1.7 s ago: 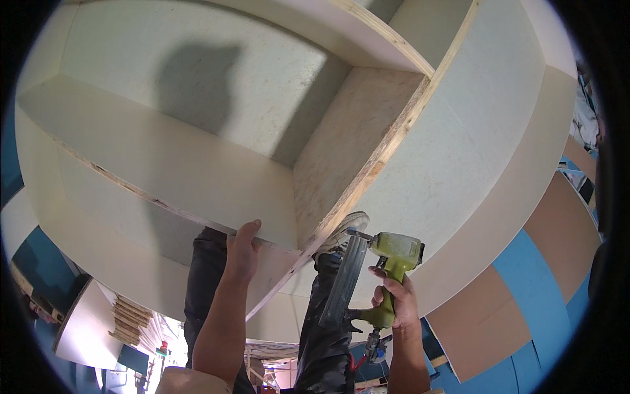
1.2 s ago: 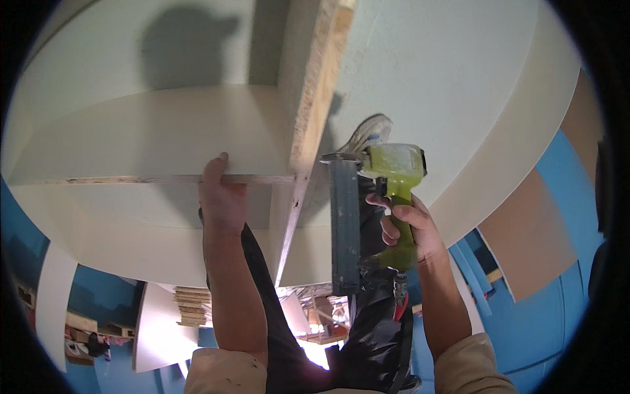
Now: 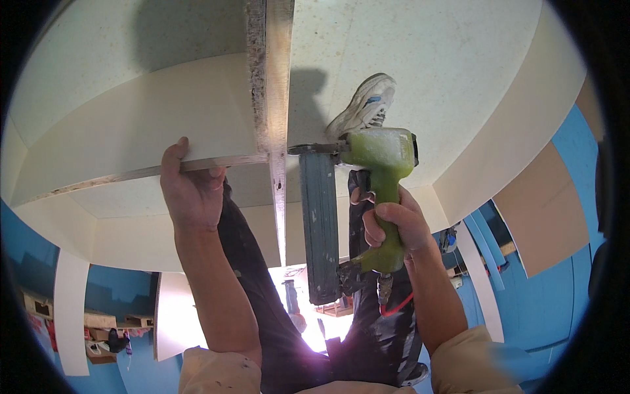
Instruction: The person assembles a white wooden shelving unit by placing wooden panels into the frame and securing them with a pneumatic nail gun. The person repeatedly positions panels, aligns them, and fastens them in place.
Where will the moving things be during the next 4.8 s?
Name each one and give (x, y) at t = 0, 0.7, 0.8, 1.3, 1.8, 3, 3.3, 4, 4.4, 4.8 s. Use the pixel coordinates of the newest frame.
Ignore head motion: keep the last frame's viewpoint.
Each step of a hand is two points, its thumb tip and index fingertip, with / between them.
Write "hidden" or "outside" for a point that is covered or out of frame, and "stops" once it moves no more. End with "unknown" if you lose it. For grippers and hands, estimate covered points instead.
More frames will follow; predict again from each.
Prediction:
green pneumatic nail gun: (369, 185) (360, 112) (355, 104) (359, 106) (350, 102) (426, 182) (433, 249) (491, 234) (497, 258) (474, 195)
left hand: (180, 137)/(194, 137) (150, 132)/(170, 118) (142, 131)/(161, 114) (152, 131)/(168, 108) (166, 143)/(180, 121) (253, 202)/(260, 200) (267, 296)/(256, 283) (230, 321)/(222, 305) (178, 308)/(177, 298) (259, 132)/(225, 112)
right hand: (382, 210)/(359, 188) (369, 119)/(357, 106) (357, 110)/(346, 98) (356, 113)/(346, 98) (346, 105)/(338, 92) (414, 195)/(416, 196) (421, 261)/(421, 261) (488, 242)/(484, 237) (489, 271)/(484, 267) (472, 228)/(469, 226)

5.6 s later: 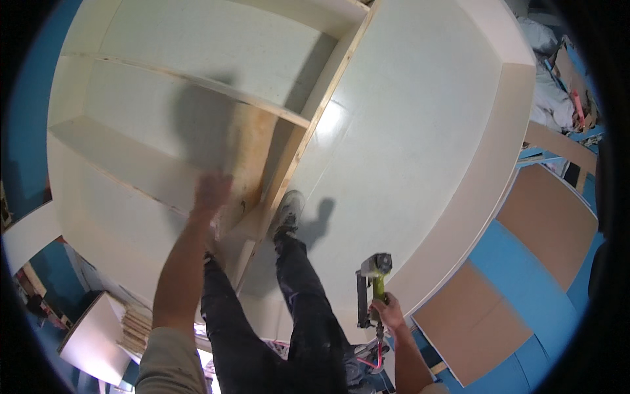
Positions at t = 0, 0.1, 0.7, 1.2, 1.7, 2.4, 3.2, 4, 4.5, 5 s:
green pneumatic nail gun: (375, 281) (374, 278) (383, 274) (379, 281) (359, 239) (338, 213) hidden hidden hidden hidden
small chipboard spacer panel: (246, 163) (205, 170) (162, 275) (250, 248) (269, 236) (272, 229) (233, 193) stops
long white shelf panel: (30, 234) (30, 234) (30, 234) (30, 234) (30, 234) (30, 234) (30, 234) (30, 234) (30, 234) (14, 201)
left hand: (227, 180)/(220, 174) (184, 193)/(181, 192) (162, 311)/(159, 309) (232, 271)/(230, 267) (248, 273)/(245, 263) (262, 284)/(246, 273) (254, 380)/(255, 376) (138, 362)/(138, 358) unknown
right hand: (374, 300)/(376, 299) (374, 300)/(375, 299) (377, 298)/(379, 297) (377, 304)/(381, 301) (355, 266)/(361, 260) (341, 243)/(342, 234) (237, 337)/(246, 333) (73, 266)/(77, 268) (84, 240)/(89, 238) (77, 300)/(81, 301)

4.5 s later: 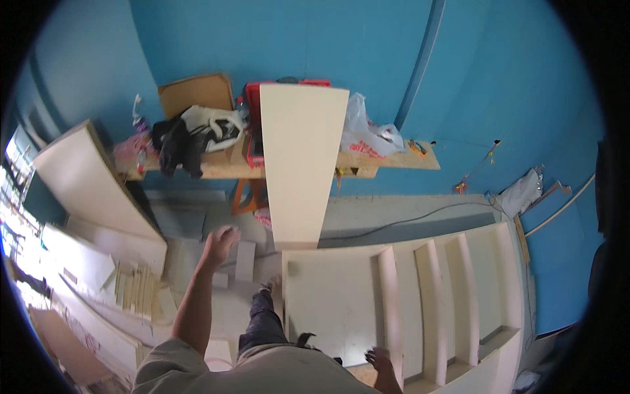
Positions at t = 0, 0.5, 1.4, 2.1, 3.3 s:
long white shelf panel: (300, 163) (298, 158) (216, 208) (174, 159) (275, 294)
left hand: (231, 232)/(234, 236) (251, 109)/(256, 112) (182, 155)/(199, 155) (117, 143)/(125, 142) (229, 206)/(252, 197)
right hand: (372, 348)/(370, 349) (327, 356)/(323, 357) (195, 208)/(212, 187) (162, 174)/(179, 173) (258, 386)/(273, 393)

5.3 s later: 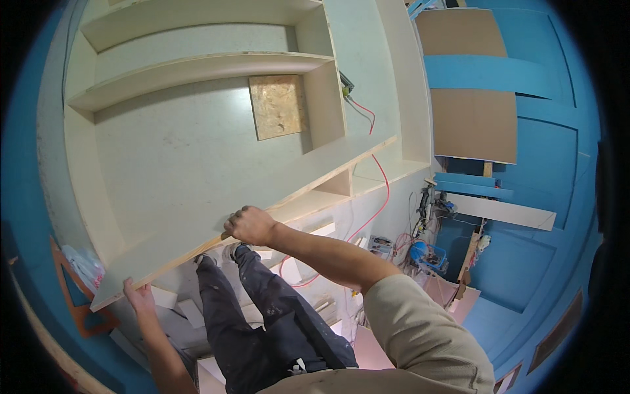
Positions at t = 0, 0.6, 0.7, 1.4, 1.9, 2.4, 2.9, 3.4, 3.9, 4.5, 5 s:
long white shelf panel: (251, 207) (217, 204) (213, 196) (214, 165) (241, 162) stops
left hand: (128, 277)/(131, 270) (124, 248)/(126, 246) (121, 236)/(122, 233) (122, 183)/(127, 184) (229, 258)/(223, 256) (289, 201)/(279, 203) (307, 189)/(301, 196) (345, 135)/(341, 138) (339, 246)/(337, 247) (263, 117)/(250, 117) (271, 100)/(268, 109)
right hand: (234, 233)/(236, 227) (223, 212)/(226, 208) (220, 204)/(222, 200) (217, 170)/(216, 160) (335, 325)/(334, 323) (415, 248)/(410, 243) (429, 219)/(425, 216) (441, 176)/(438, 178) (389, 78)/(387, 81) (339, 64)/(339, 62) (341, 64)/(342, 61)

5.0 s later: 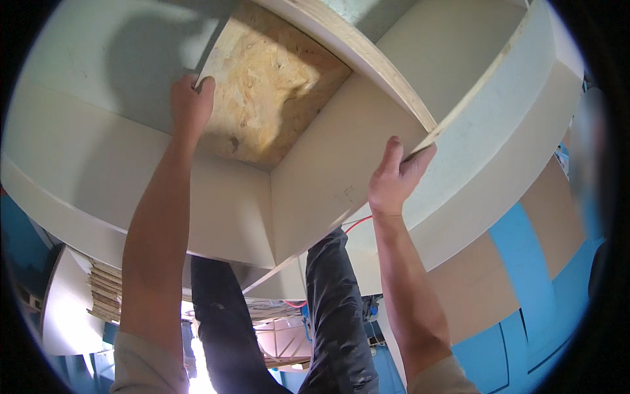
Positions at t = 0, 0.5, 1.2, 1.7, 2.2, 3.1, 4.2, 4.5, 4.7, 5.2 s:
small chipboard spacer panel: (268, 87) (345, 147) (337, 156) (332, 160) (336, 171) stops
long white shelf panel: (128, 177) (128, 177) (139, 190) (144, 185) (157, 181) (168, 181) (162, 182) (161, 181) (162, 188) (165, 183)
left hand: (209, 78)/(201, 89) (338, 220)/(324, 195) (238, 248)/(237, 235) (256, 232)/(247, 215) (250, 227)/(244, 217) (242, 228)/(244, 219) (246, 229)/(246, 220) (247, 228)/(248, 221) (243, 227)/(247, 220) (251, 228)/(252, 220)
right hand: (399, 139)/(412, 130) (437, 171)/(445, 152) (329, 173)/(335, 157) (326, 167)/(330, 153) (358, 198)/(355, 172) (390, 163)/(388, 150) (421, 87)/(449, 67) (400, 78)/(435, 50) (432, 96)/(472, 72) (292, 217)/(286, 201)

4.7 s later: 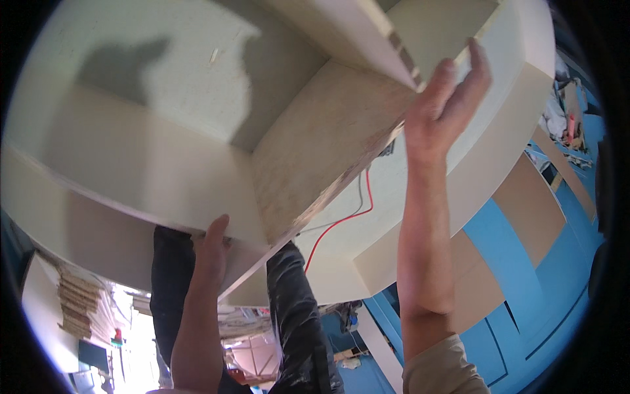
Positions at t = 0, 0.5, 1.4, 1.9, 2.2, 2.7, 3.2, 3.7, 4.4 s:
green pneumatic nail gun: (387, 149) (387, 149) (387, 149) (387, 149) (387, 149) (387, 149) (390, 141) (369, 189) (367, 245)
long white shelf panel: (133, 167) (136, 160) (152, 172) (152, 172) (151, 169) (151, 173) (168, 185) (157, 180) (154, 170)
left hand: (220, 215)/(223, 210) (229, 214)/(230, 209) (274, 250)/(261, 231) (273, 240)/(263, 231) (272, 239)/(260, 229) (274, 239)/(264, 231) (277, 243)/(266, 233) (226, 219)/(235, 221) (238, 223)/(247, 239)
right hand: (429, 52)/(461, 35) (282, 189)/(278, 168) (368, 154)/(377, 144) (423, 58)/(455, 43) (405, 53)/(439, 33) (431, 116)/(450, 101) (368, 143)/(381, 136) (363, 219)/(367, 210) (361, 272)/(377, 255)

